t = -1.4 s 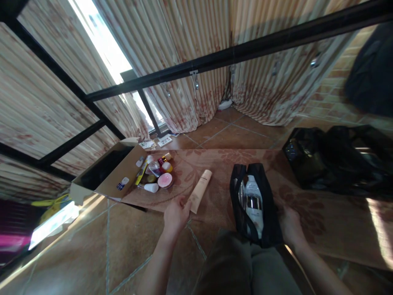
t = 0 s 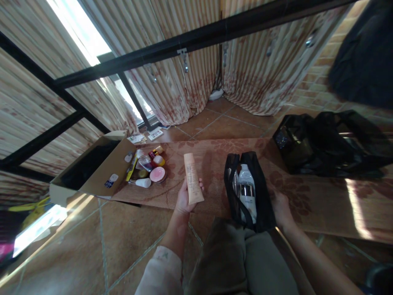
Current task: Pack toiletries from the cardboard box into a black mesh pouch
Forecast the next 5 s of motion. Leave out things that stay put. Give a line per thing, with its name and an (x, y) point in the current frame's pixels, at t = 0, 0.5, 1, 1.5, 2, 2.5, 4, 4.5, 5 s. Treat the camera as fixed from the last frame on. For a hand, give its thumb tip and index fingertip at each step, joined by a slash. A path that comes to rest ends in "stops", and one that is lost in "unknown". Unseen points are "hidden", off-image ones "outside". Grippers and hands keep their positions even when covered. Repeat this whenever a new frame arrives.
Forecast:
peach cosmetic tube: (193, 178) (191, 183) (192, 183) (200, 180) (207, 179) (216, 177) (204, 166) (183, 172) (184, 175)
left hand: (188, 177)/(197, 177) (185, 175)/(196, 172) (186, 175)/(197, 173) (201, 185)/(199, 177) (210, 191)/(207, 181) (217, 201)/(217, 186) (211, 186)/(209, 182) (202, 187)/(199, 180) (199, 184)/(195, 178)

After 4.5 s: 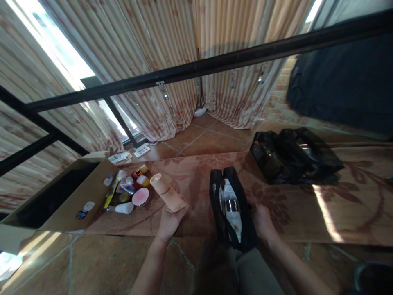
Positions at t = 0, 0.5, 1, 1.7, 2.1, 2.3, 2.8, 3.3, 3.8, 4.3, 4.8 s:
peach cosmetic tube: (168, 193) (168, 197) (168, 194) (169, 196) (172, 195) (173, 193) (177, 193) stops
left hand: (188, 209)/(184, 201) (185, 205)/(181, 199) (184, 200)/(180, 198) (179, 196)/(180, 199) (186, 202)/(181, 198) (186, 202)/(182, 199) (187, 204)/(186, 200) (189, 207)/(188, 204) (189, 205)/(187, 203) stops

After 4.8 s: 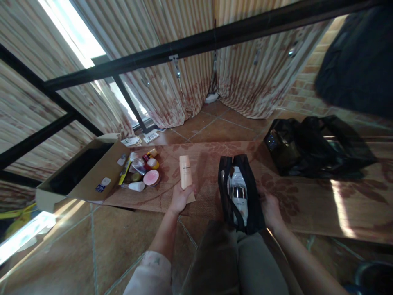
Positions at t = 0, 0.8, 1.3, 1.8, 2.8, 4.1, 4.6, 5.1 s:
left hand: (196, 185)/(194, 184) (194, 183)/(194, 188) (191, 181)/(193, 186) (184, 178)/(194, 186) (185, 179)/(193, 181) (187, 186)/(193, 185) (190, 193)/(193, 187) (195, 188)/(191, 184)

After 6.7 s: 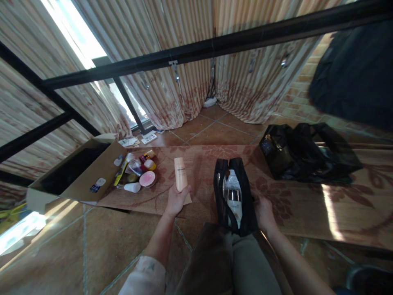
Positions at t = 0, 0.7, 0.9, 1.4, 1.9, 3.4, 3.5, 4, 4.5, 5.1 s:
left hand: (191, 187)/(188, 188) (186, 183)/(189, 189) (182, 182)/(188, 189) (181, 182)/(189, 187) (181, 181)/(188, 189) (191, 191)/(179, 184) (188, 191)/(175, 183) (185, 186)/(177, 175) (183, 178)/(185, 175) (197, 195)/(194, 188)

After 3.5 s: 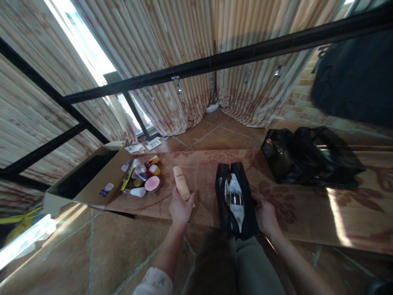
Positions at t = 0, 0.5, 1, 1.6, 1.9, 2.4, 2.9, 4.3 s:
peach cosmetic tube: (182, 184) (184, 182) (186, 183) (184, 186) (191, 189) (193, 185) (188, 187) (189, 187)
left hand: (192, 195)/(179, 187) (189, 190)/(181, 180) (186, 182)/(189, 179) (200, 199)/(197, 192) (205, 204)/(203, 196) (204, 199)/(203, 195) (202, 203)/(201, 198) (202, 200)/(200, 195)

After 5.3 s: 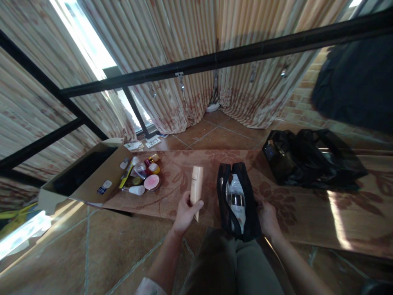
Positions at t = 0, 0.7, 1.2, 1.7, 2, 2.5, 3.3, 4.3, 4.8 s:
left hand: (202, 202)/(198, 197) (208, 204)/(202, 199) (207, 202)/(201, 197) (206, 202)/(201, 197) (207, 202)/(201, 197) (207, 203)/(201, 196) (206, 210)/(198, 191) (207, 208)/(200, 195) (207, 207)/(199, 196)

